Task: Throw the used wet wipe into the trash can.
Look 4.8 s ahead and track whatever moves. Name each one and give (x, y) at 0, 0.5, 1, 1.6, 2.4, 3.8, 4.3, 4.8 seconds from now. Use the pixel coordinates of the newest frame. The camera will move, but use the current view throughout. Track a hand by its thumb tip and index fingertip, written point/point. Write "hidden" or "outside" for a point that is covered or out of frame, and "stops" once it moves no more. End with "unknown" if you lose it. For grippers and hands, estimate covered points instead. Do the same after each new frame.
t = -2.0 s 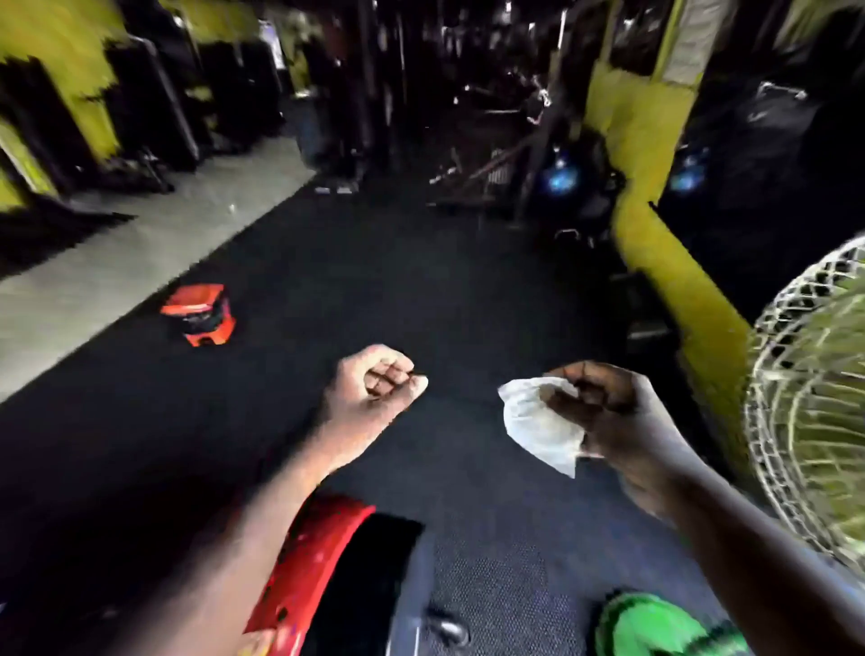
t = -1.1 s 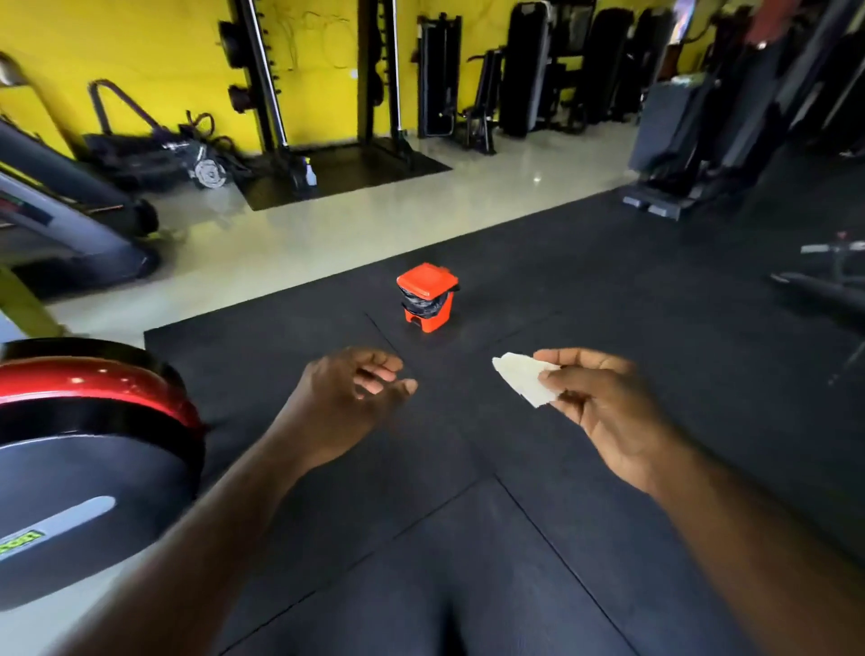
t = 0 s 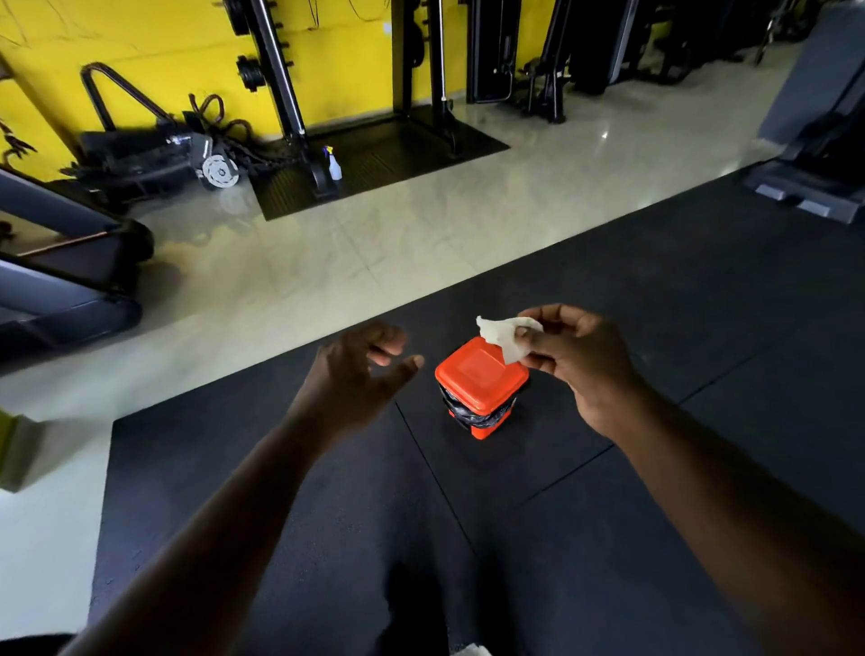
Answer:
white wet wipe: (507, 335) (482, 219) (463, 210) (458, 231) (466, 323) hidden hidden hidden
left hand: (417, 360)/(403, 349) (431, 219)/(426, 213) (428, 203)/(428, 198) (426, 215)/(426, 213) (450, 294)/(450, 294) (449, 211)/(448, 206) (488, 94)/(488, 83) (557, 32)/(557, 16)
right hand: (518, 334)/(521, 322) (489, 218)/(491, 212) (469, 208)/(472, 204) (462, 232)/(465, 227) (469, 329)/(469, 323) (479, 216)/(491, 206) (524, 84)/(541, 64) (606, 18)/outside

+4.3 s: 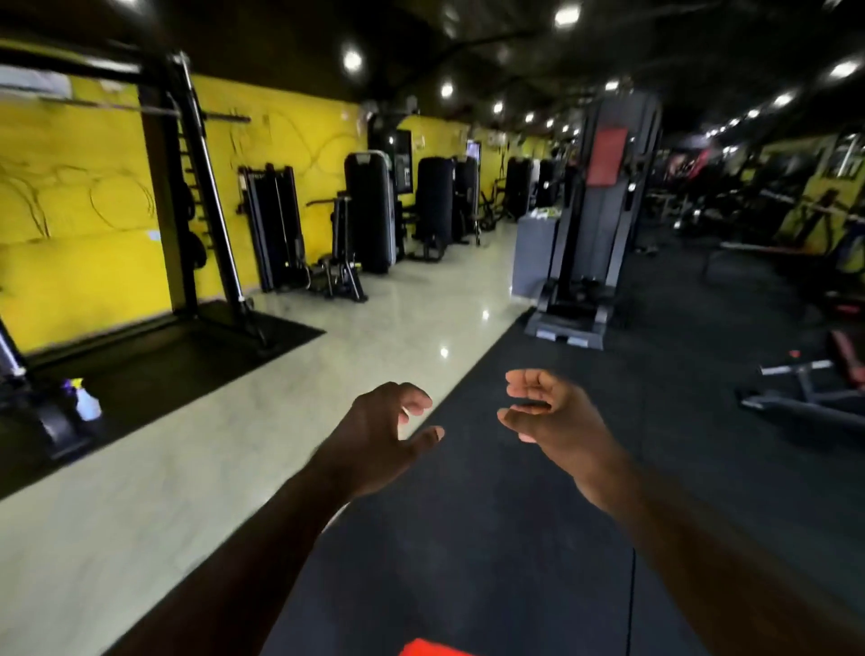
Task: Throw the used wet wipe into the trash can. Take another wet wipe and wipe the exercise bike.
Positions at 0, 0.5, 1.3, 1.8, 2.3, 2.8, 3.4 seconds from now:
left hand: (442, 425)/(430, 402) (549, 349)/(533, 325) unknown
right hand: (501, 408)/(509, 372) (630, 338)/(636, 300) outside unknown

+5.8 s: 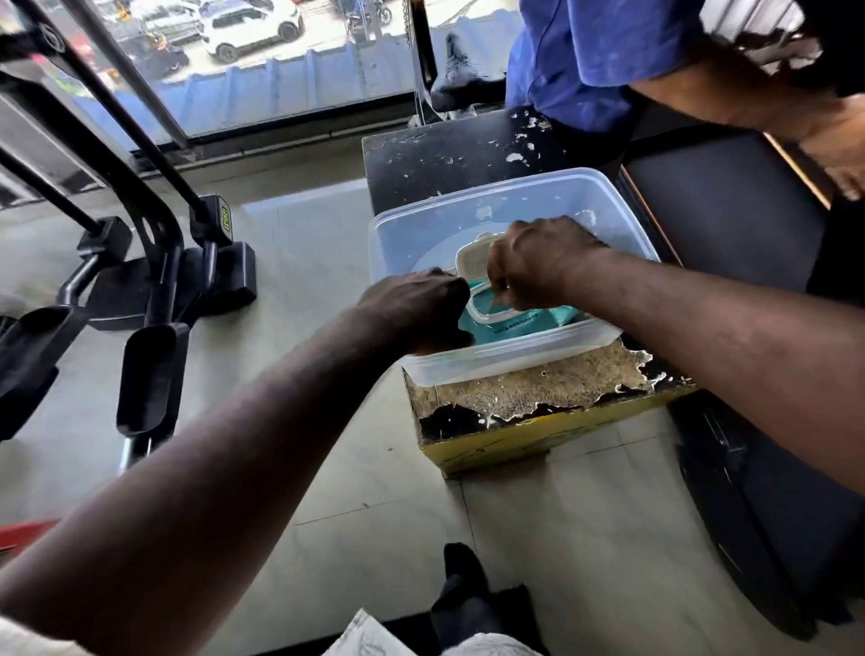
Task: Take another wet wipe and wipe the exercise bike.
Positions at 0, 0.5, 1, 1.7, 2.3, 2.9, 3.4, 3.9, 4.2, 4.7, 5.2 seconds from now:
white wet wipe: hidden hidden hidden (529, 211) (562, 314) (576, 285) (497, 259) outside hidden hidden hidden
right hand: (498, 294)/(496, 284) (498, 300)/(500, 293) (491, 282)/(500, 275) (564, 170)/(561, 172) (493, 277)/(500, 270) (526, 240)/(521, 249) (478, 228)/(490, 206) outside unknown

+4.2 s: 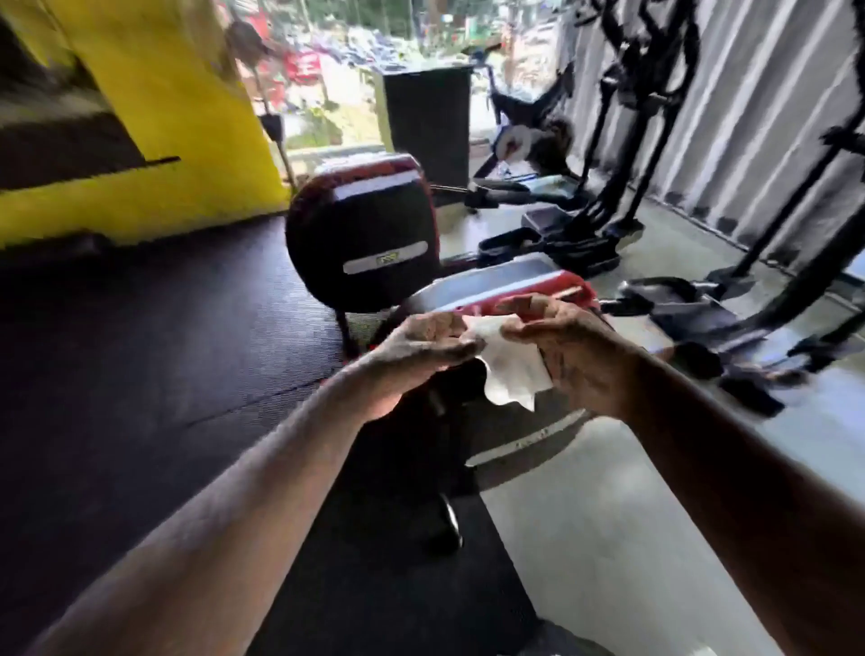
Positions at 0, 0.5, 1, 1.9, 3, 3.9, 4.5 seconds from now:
white wet wipe: (508, 360) (198, 302) (89, 257) (164, 129) (307, 70) (418, 32) (475, 35)
left hand: (466, 344)/(457, 340) (149, 305)/(135, 297) (66, 269)/(61, 251) (155, 127)/(152, 130) (308, 64)/(313, 62) (417, 29)/(416, 30) (459, 40)/(458, 41)
right hand: (488, 340)/(470, 313) (204, 278)/(204, 270) (110, 247)/(103, 231) (173, 121)/(179, 124) (310, 62)/(319, 57) (418, 29)/(422, 32) (476, 31)/(475, 36)

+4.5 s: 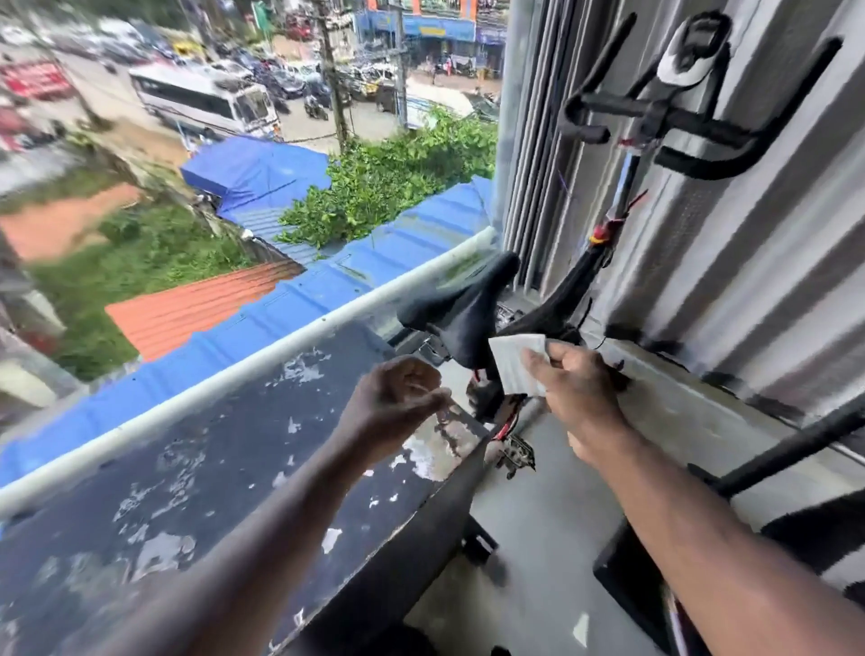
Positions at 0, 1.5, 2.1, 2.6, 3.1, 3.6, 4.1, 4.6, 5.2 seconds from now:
white wet wipe: (518, 363) (487, 271) (483, 321) (487, 348) (487, 313) (444, 312) (440, 284) (425, 290) (407, 297)
left hand: (449, 396)/(437, 390) (417, 360)/(401, 349) (421, 355)/(397, 348) (420, 357)/(398, 345) (419, 357)/(398, 342) (416, 355)/(383, 338) (415, 357)/(380, 342) (415, 356)/(383, 340) (414, 353)/(385, 330)
right hand: (523, 347)/(514, 356) (484, 320)/(472, 282) (491, 344)/(487, 324) (487, 339)/(490, 332) (486, 328)/(489, 317) (460, 334)/(439, 322) (443, 299)/(428, 295) (429, 293)/(424, 292) (400, 306)/(403, 290)

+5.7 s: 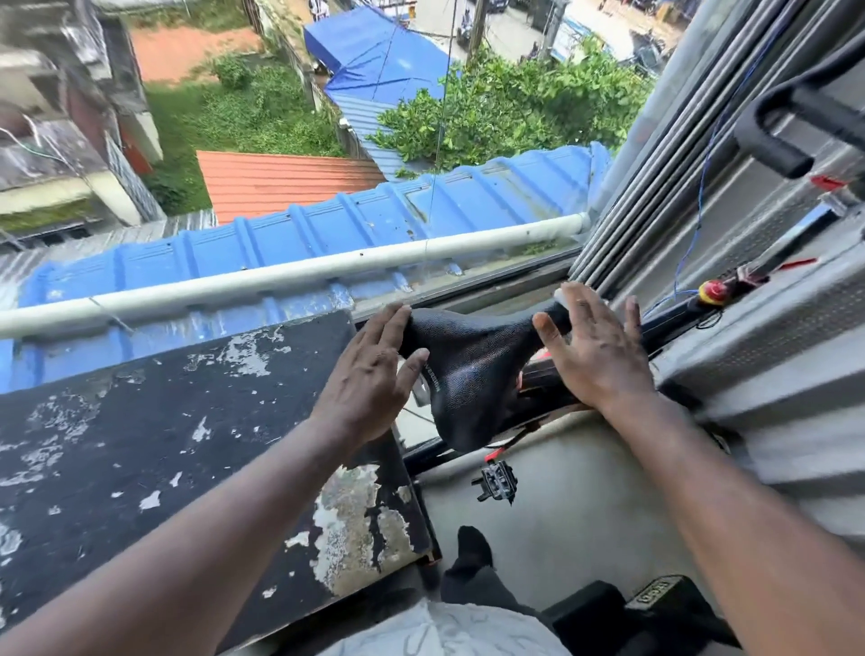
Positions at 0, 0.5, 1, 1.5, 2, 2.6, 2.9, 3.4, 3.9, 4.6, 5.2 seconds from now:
white wet wipe: (562, 296) (568, 303) (572, 309) (548, 336) (575, 286) (491, 313) (396, 318) (384, 323) (416, 357) (434, 411) (518, 382)
left hand: (421, 352)/(401, 304) (423, 353)/(402, 312) (414, 354)/(403, 307) (417, 355)/(405, 307) (415, 357)/(402, 305) (380, 351)/(360, 314) (342, 359)/(332, 331) (332, 363)/(327, 337) (355, 372)/(355, 351) (396, 399)/(391, 338) (469, 353)/(452, 325)
right hand: (526, 327)/(549, 290) (466, 355)/(486, 318) (565, 314)/(572, 311) (531, 334)/(536, 332) (574, 299)/(568, 292) (488, 310)/(480, 315) (408, 307)/(394, 316) (410, 344)/(388, 351) (434, 389)/(417, 388) (457, 443)/(437, 424) (500, 397)/(506, 384)

